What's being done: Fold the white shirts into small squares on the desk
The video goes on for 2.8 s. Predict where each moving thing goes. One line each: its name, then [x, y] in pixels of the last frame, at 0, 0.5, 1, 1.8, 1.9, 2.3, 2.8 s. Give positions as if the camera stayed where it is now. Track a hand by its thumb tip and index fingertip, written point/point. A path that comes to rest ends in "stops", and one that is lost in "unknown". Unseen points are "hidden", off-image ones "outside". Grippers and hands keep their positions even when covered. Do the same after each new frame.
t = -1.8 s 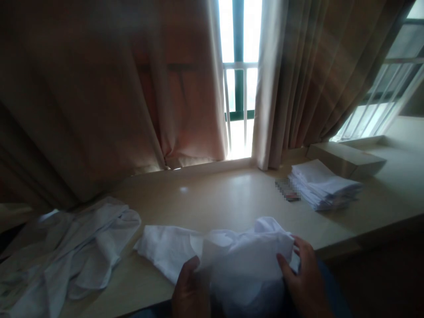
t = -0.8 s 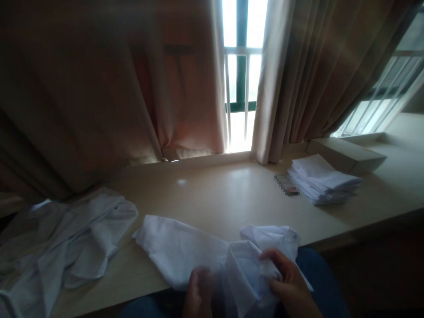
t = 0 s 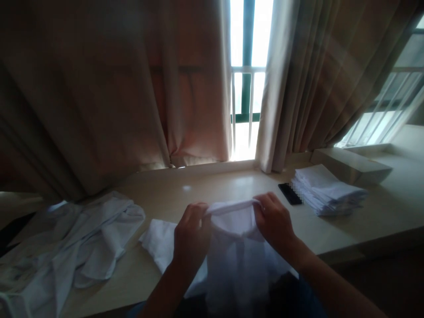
left hand: [209, 213]/[211, 211] [221, 227]/[215, 219] [211, 233]/[210, 233] [186, 215]/[185, 216] [184, 215]/[184, 216] [187, 219]/[185, 220] [183, 216]/[182, 216]
right hand: [258, 205]/[254, 203] [254, 189]/[256, 202] [267, 186]/[264, 196] [259, 219]/[250, 206] [258, 214]/[252, 206] [259, 197]/[255, 198] [260, 216]/[253, 206]

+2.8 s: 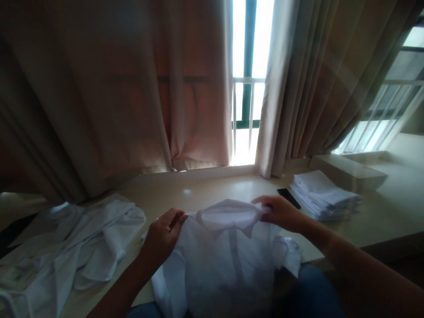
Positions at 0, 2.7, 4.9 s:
white long-sleeved collared shirt: [229, 269] [216, 207] [223, 254]
right hand: [260, 219]/[252, 209] [249, 149]/[252, 150] [264, 274]/[261, 280]

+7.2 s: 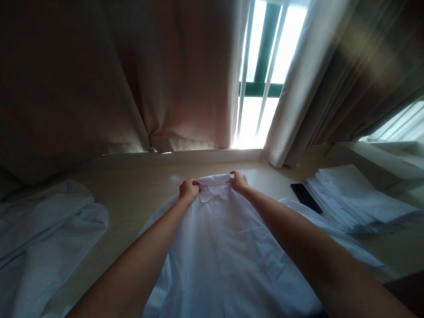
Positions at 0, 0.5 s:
left hand: [199, 184]/[199, 181] [180, 269]/[179, 244]
right hand: [230, 173]/[231, 172] [264, 242]/[263, 223]

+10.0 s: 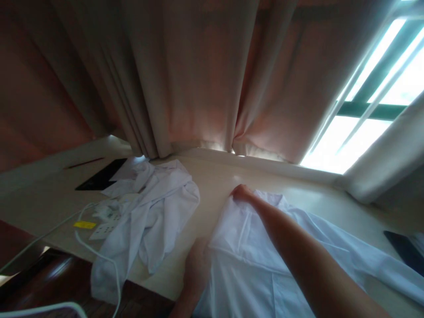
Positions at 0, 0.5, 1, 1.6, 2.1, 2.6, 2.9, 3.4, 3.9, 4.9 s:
white long-sleeved collared shirt: [262, 261] [267, 268] [268, 267] [267, 269] [264, 265] [264, 265] [264, 268] [271, 268] [265, 266] [266, 267]
left hand: [206, 248]/[211, 243] [206, 245]/[209, 241] [206, 243]/[209, 241] [205, 243]/[206, 242] [207, 247]/[209, 235] [204, 246]/[206, 243] [204, 247]/[206, 243] [205, 241]/[203, 238] [205, 239]/[204, 234] [230, 235]/[223, 216]
right hand: [231, 195]/[233, 191] [299, 236]/[295, 224] [349, 274]/[351, 266] [337, 262]/[337, 253] [248, 207]/[243, 204] [244, 195]/[243, 196] [234, 194]/[232, 195] [233, 246]/[230, 229] [293, 271]/[293, 250] [303, 267]/[308, 248]

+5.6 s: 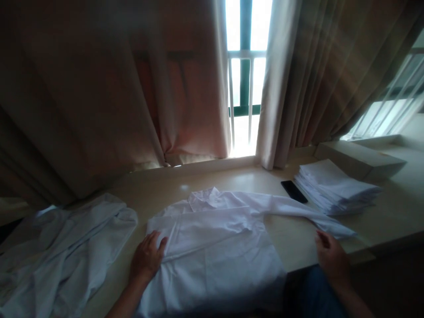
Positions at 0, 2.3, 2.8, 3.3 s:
white long-sleeved collared shirt: [211, 253] [217, 239] stops
right hand: [315, 235]/[315, 230] [401, 206]/[399, 208] unknown

